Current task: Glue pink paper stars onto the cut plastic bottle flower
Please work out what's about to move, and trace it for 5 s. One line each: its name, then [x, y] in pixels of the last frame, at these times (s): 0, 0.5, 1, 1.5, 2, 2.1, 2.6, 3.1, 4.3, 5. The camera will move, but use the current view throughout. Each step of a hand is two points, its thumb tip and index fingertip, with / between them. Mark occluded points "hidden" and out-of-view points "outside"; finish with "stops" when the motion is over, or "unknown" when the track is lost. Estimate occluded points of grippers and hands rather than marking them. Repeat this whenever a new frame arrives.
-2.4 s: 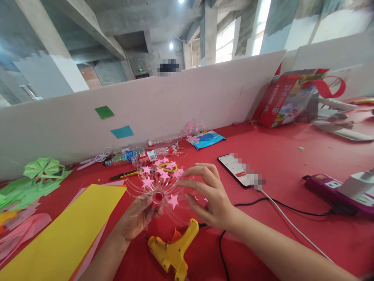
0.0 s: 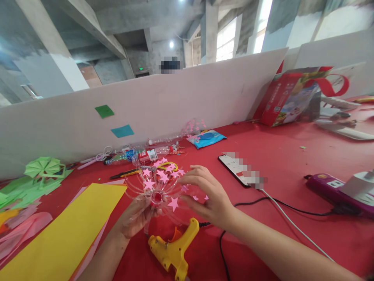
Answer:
left hand: [152, 200]/[156, 197] [154, 200]/[160, 194] [159, 200]/[163, 193] [158, 199]/[164, 199] [157, 198]/[163, 195] [157, 198]/[163, 193] [156, 197]/[157, 199] [154, 195]/[153, 199] [159, 200]/[162, 195] [159, 199]/[161, 194]
right hand: [181, 195]/[178, 185] [191, 196]/[184, 196] [180, 201]/[174, 198] [181, 199]/[171, 193] [178, 200]/[176, 203] [177, 201]/[175, 204] [179, 197]/[177, 191] [178, 199]/[174, 197] [181, 198]/[179, 205] [180, 197]/[175, 197]

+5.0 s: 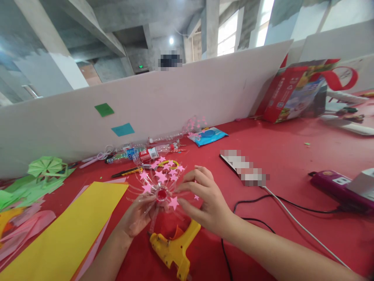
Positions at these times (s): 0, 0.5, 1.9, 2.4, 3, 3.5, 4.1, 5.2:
left hand: [160, 197]/[162, 192] [158, 198]/[159, 186] [163, 196]/[163, 192] [162, 197]/[162, 186] [159, 194]/[160, 180] [161, 194]/[160, 178] [159, 194]/[158, 177] [159, 197]/[158, 180]
right hand: [181, 195]/[175, 196] [184, 191]/[183, 199] [181, 194]/[183, 197] [190, 190]/[180, 184] [180, 199]/[177, 203] [181, 199]/[175, 201] [178, 200]/[172, 206] [186, 197]/[180, 201]

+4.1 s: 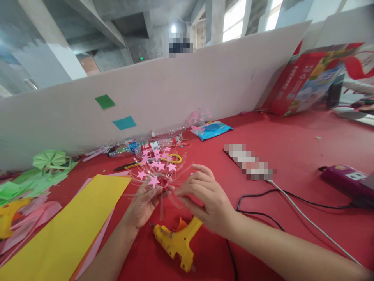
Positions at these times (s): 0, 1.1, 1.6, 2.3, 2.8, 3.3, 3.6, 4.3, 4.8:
right hand: [182, 193]/[176, 199] [190, 190]/[185, 194] [189, 190]/[185, 196] [199, 173]/[192, 171] [195, 179]/[188, 182] [187, 203]/[177, 206] [191, 190]/[181, 189] [182, 194]/[173, 192] [185, 197]/[176, 205]

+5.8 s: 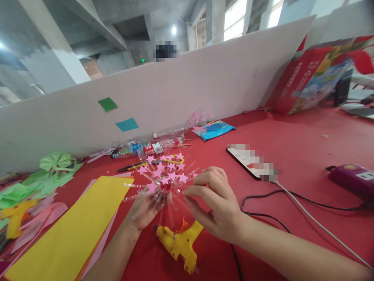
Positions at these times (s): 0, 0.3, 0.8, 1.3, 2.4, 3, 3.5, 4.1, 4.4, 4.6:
left hand: [162, 190]/[159, 192] [161, 188]/[160, 190] [163, 188]/[162, 191] [168, 195]/[162, 200] [166, 191]/[161, 199] [165, 193]/[162, 197] [165, 193]/[162, 198] [163, 192]/[161, 197] [164, 189]/[168, 188] [162, 186]/[167, 184]
right hand: [191, 195]/[186, 197] [196, 188]/[190, 191] [192, 192]/[184, 191] [185, 198]/[181, 198] [185, 201]/[176, 199] [185, 201]/[178, 204] [190, 198]/[183, 194] [183, 198]/[181, 198] [183, 202]/[179, 207] [182, 204]/[179, 213]

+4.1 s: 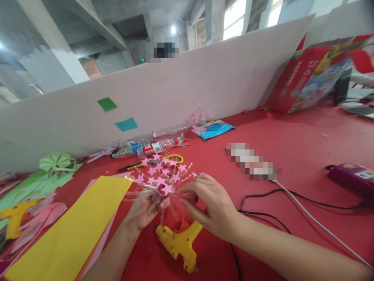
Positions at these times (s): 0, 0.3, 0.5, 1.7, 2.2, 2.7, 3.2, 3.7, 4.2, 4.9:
clear plastic bottle flower with pink stars: [163, 184] [161, 183] [159, 184] [159, 189] [161, 186] [163, 183] [166, 180] [168, 179] stops
left hand: [163, 191]/[160, 196] [163, 188]/[167, 187] [161, 186]/[166, 184] [157, 191]/[157, 183] unknown
right hand: [182, 197]/[180, 197] [182, 201]/[178, 207] [181, 203]/[179, 213] [198, 193]/[193, 197] [201, 183]/[198, 188] [186, 189]/[184, 173] [187, 182]/[185, 183] [186, 176]/[182, 170] [196, 161]/[194, 155] [195, 175]/[196, 177]

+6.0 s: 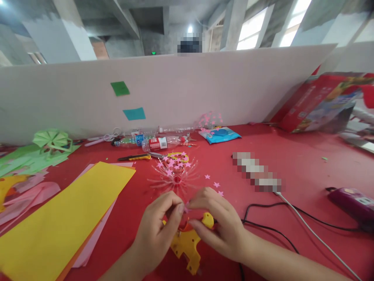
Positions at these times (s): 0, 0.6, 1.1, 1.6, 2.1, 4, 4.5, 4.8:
yellow hot glue gun: [186, 240] [186, 240] [185, 241] [189, 231] [203, 204] [201, 203] [179, 229] [179, 234]
pink paper star: [186, 208] [188, 207] [153, 188] [143, 172] [163, 184] [163, 184] [155, 177] [171, 191]
left hand: [182, 206]/[181, 221] [185, 208]/[187, 219] [150, 187]/[152, 199] [139, 175]/[142, 181] [160, 185]/[162, 196] [160, 188]/[163, 197] [151, 179]/[154, 187] [167, 191]/[169, 200]
right hand: [192, 218]/[186, 213] [192, 206]/[196, 214] [201, 234]/[189, 229] [194, 243]/[187, 229] [192, 213]/[202, 217] [190, 211]/[200, 216] [195, 240]/[182, 229] [190, 221]/[182, 218]

